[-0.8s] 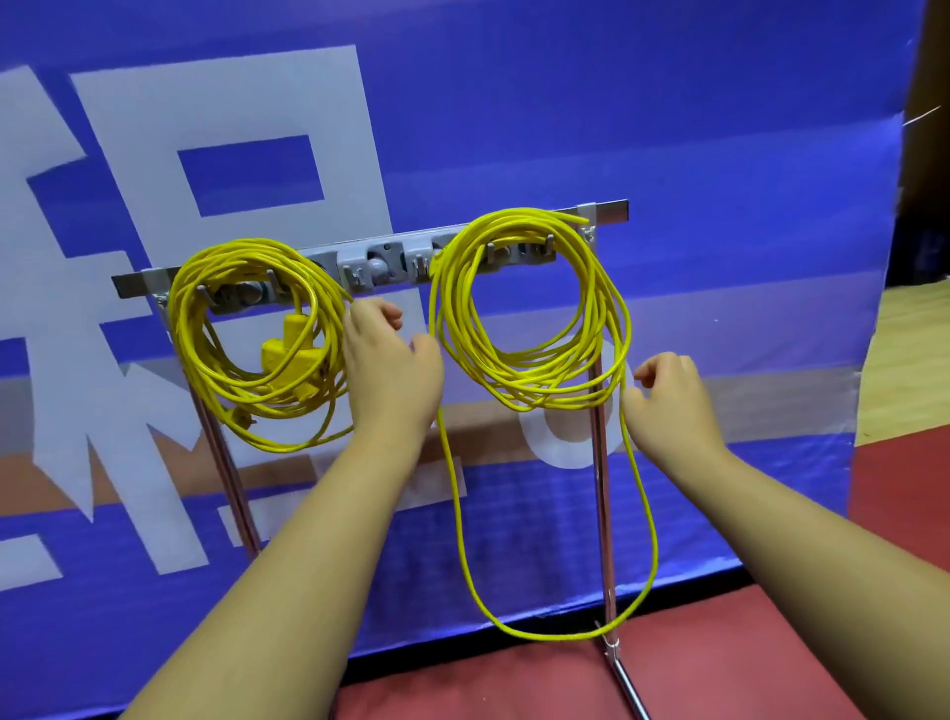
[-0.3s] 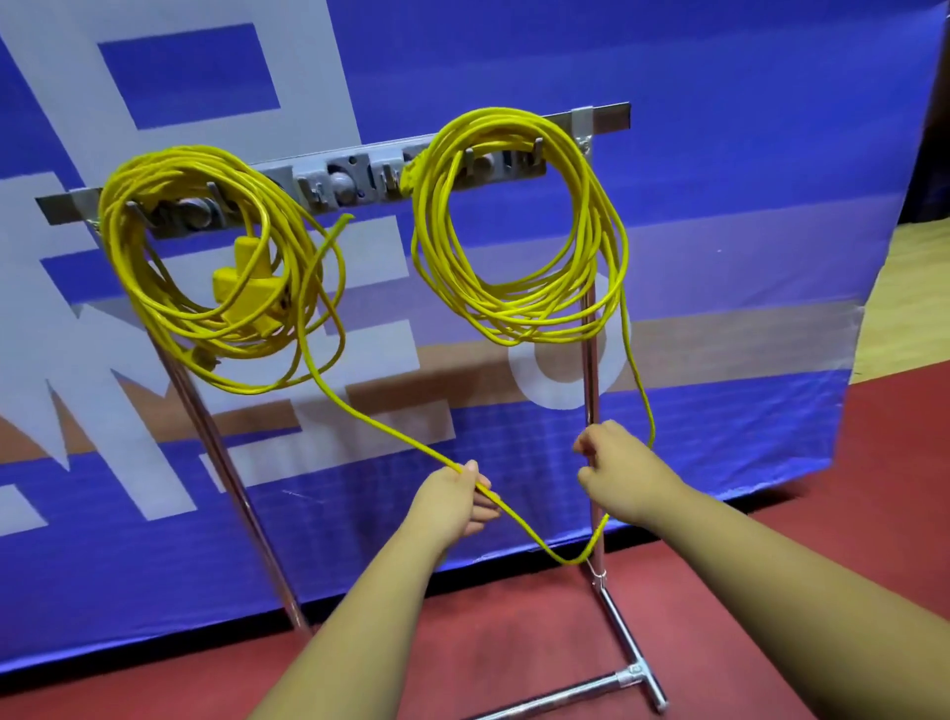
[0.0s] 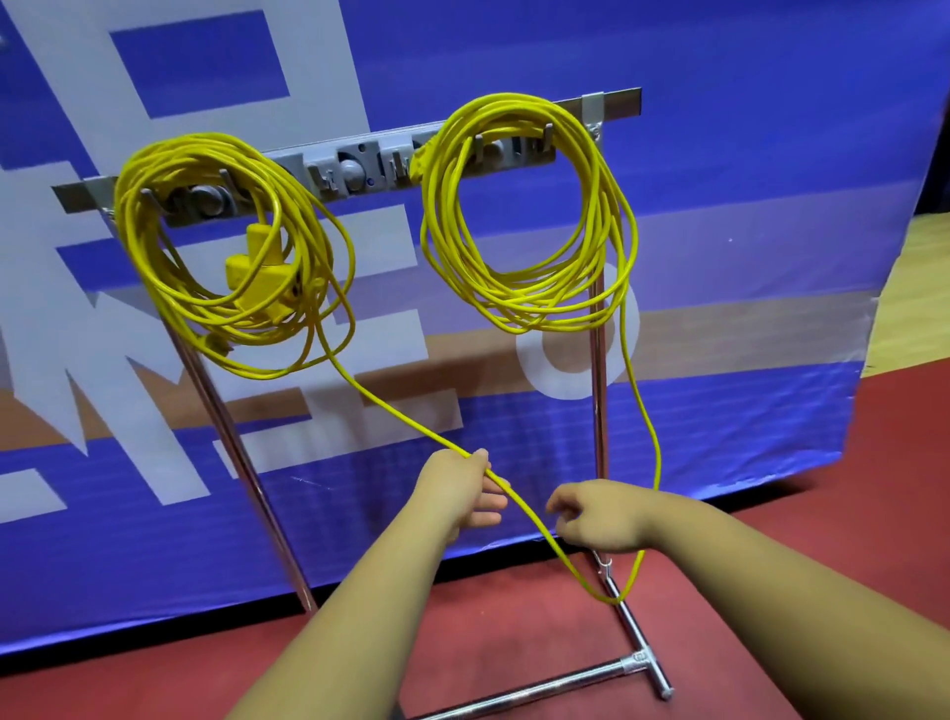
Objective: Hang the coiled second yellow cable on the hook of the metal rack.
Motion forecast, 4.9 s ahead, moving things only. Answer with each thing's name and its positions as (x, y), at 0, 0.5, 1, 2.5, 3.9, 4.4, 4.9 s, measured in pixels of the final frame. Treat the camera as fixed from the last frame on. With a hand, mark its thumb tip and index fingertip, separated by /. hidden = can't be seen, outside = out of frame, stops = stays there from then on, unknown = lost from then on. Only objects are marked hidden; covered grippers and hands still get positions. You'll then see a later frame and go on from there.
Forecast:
left hand: (479, 454)/(490, 471) (478, 444)/(477, 459) (496, 395)/(484, 388) (431, 83)/(454, 72) (438, 335)/(414, 368) (434, 411)/(446, 411) (414, 319)/(398, 254)
right hand: (564, 533)/(549, 514) (522, 422)/(525, 430) (537, 388)/(531, 395) (647, 312)/(641, 318) (583, 379)/(576, 385) (580, 384)/(575, 400) (552, 342)/(552, 369)

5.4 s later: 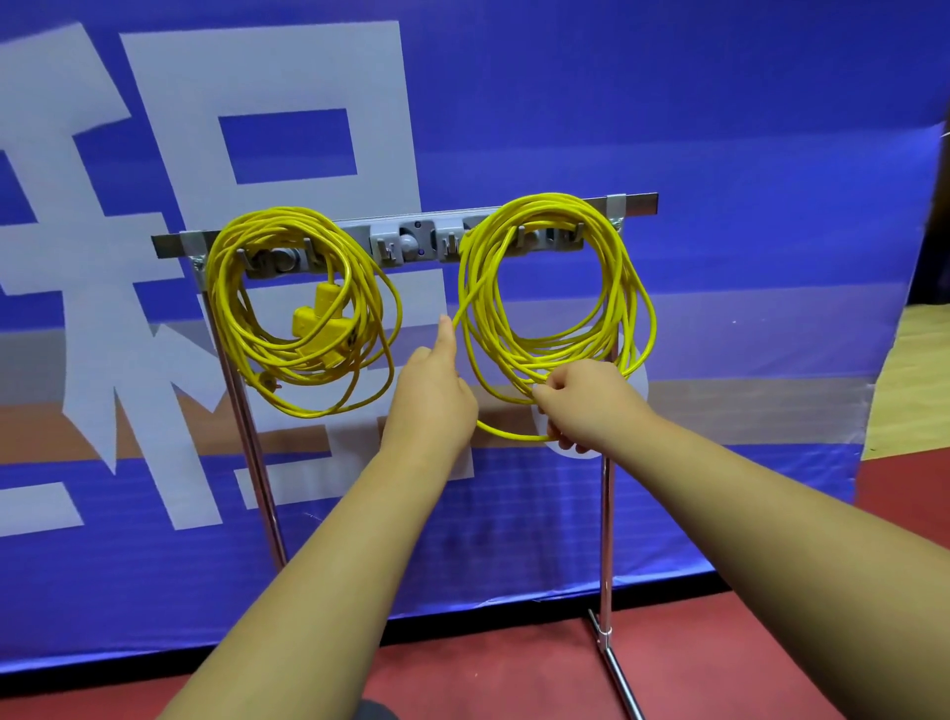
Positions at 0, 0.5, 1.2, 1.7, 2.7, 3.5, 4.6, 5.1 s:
left hand: (451, 372)/(435, 306) (447, 314)/(465, 276) (473, 286)/(475, 256) (471, 298)/(483, 276) (489, 311)/(470, 316) (494, 269)/(476, 298) (517, 217)/(492, 204) (520, 224)/(499, 225)
right hand: (548, 388)/(549, 419) (557, 334)/(555, 344) (549, 301)/(541, 263) (553, 302)/(544, 280) (543, 317)/(510, 271) (535, 296)/(516, 240) (570, 203)/(597, 206) (587, 224)/(601, 228)

